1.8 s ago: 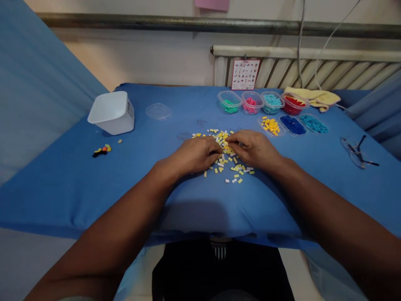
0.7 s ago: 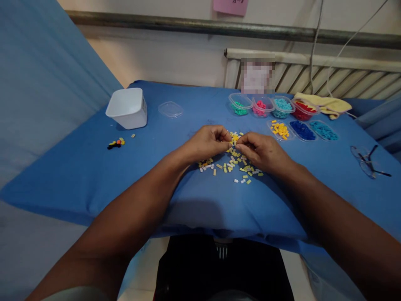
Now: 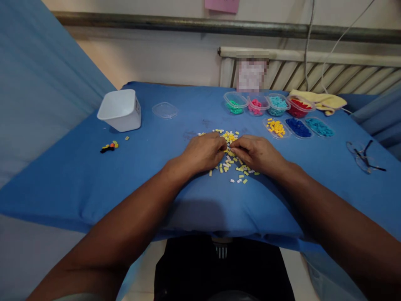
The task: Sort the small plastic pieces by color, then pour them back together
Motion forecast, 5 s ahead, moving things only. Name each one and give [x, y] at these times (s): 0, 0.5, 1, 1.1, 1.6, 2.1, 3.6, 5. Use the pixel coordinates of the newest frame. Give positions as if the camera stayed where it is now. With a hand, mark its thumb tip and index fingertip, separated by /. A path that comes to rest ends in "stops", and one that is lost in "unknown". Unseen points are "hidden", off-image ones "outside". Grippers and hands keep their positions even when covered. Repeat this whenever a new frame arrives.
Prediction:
left hand: [221, 151]/[224, 152] [221, 151]/[223, 152] [235, 139]/[234, 138] [234, 140]/[235, 138] [232, 143]/[238, 141] [239, 146]/[240, 133] [201, 166]/[201, 164] [218, 157]/[219, 155]
right hand: [232, 150]/[230, 151] [232, 151]/[230, 152] [231, 144]/[232, 138] [232, 143]/[231, 137] [232, 142]/[227, 145] [240, 138]/[235, 136] [260, 135]/[256, 134] [235, 153]/[229, 150]

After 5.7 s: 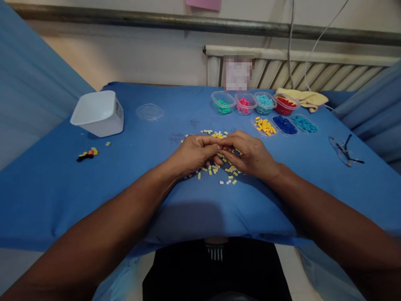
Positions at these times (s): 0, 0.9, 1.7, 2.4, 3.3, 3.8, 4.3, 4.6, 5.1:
left hand: [226, 148]/[228, 147] [216, 140]/[218, 131] [179, 149]/[183, 148] [185, 151]/[192, 150] [185, 155]/[191, 155] [190, 153]/[191, 157] unknown
right hand: [222, 153]/[216, 148] [271, 126]/[270, 123] [268, 126]/[270, 125] [254, 132]/[252, 133] [249, 136]/[247, 138] [234, 147]/[233, 149] [230, 152]/[230, 154] [229, 153]/[229, 154] [219, 156]/[216, 152]

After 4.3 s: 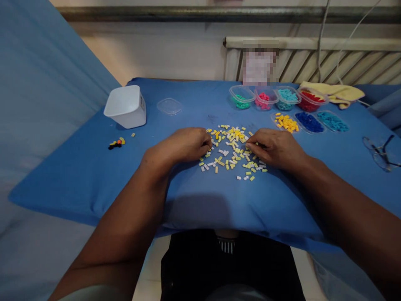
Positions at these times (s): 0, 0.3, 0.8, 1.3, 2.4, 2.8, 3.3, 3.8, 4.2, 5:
right hand: [247, 146]/[246, 148] [246, 147]/[245, 149] [237, 150]/[234, 145] [240, 145]/[235, 142] [281, 125]/[283, 124] [284, 123]/[282, 124] [265, 131]/[261, 130] [243, 144]/[240, 139] [270, 124]/[265, 123] [241, 138]/[233, 132]

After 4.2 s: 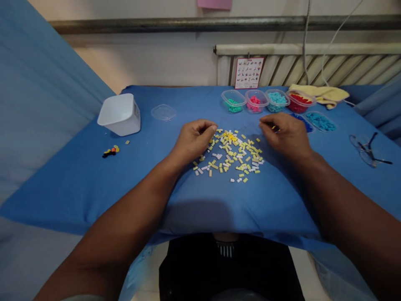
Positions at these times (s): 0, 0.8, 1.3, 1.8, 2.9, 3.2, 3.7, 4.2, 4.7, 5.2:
left hand: [219, 128]/[219, 131] [207, 141]/[216, 135] [211, 142]/[217, 142] [211, 141]/[216, 143] [232, 135]/[230, 132] [234, 137]/[234, 134] [229, 137]/[235, 135] [209, 124]/[213, 123] [197, 138]/[203, 137] [202, 144]/[207, 143]
right hand: [261, 126]/[256, 125] [235, 141]/[226, 135] [233, 141]/[228, 137] [233, 140]/[227, 138] [228, 138]/[230, 132] [234, 134]/[232, 132] [278, 117]/[275, 114] [283, 118]/[281, 113] [248, 134]/[241, 128] [243, 138]/[235, 133]

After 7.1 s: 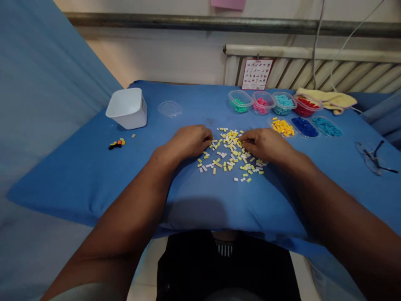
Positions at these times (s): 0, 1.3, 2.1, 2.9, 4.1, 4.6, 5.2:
left hand: [210, 142]/[211, 144] [234, 127]/[227, 131] [230, 137]/[240, 135] [221, 131]/[228, 131] [207, 137]/[213, 137] stops
right hand: [245, 145]/[239, 144] [240, 135]/[238, 138] [238, 145]/[233, 132] [283, 118]/[281, 115] [236, 134]/[229, 134] [239, 137]/[233, 134] [243, 134]/[236, 131]

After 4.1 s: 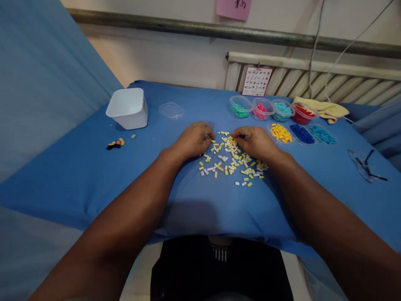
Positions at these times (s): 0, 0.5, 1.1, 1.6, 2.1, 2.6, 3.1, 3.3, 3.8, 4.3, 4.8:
left hand: [208, 140]/[214, 140] [209, 140]/[215, 138] [210, 140]/[216, 139] [211, 138]/[216, 136] [217, 135]/[221, 133] [228, 139]/[229, 138] [229, 143]/[238, 138] [225, 135]/[230, 131] [219, 133]/[224, 130] [202, 124]/[208, 121] [204, 125]/[209, 122]
right hand: [237, 138]/[230, 138] [239, 141]/[233, 138] [244, 138]/[236, 135] [237, 144]/[231, 144] [237, 142]/[234, 141] [225, 137]/[230, 137] [243, 131]/[240, 128] [272, 122]/[269, 119] [282, 124]/[279, 119] [239, 133]/[231, 129] [235, 141]/[226, 137]

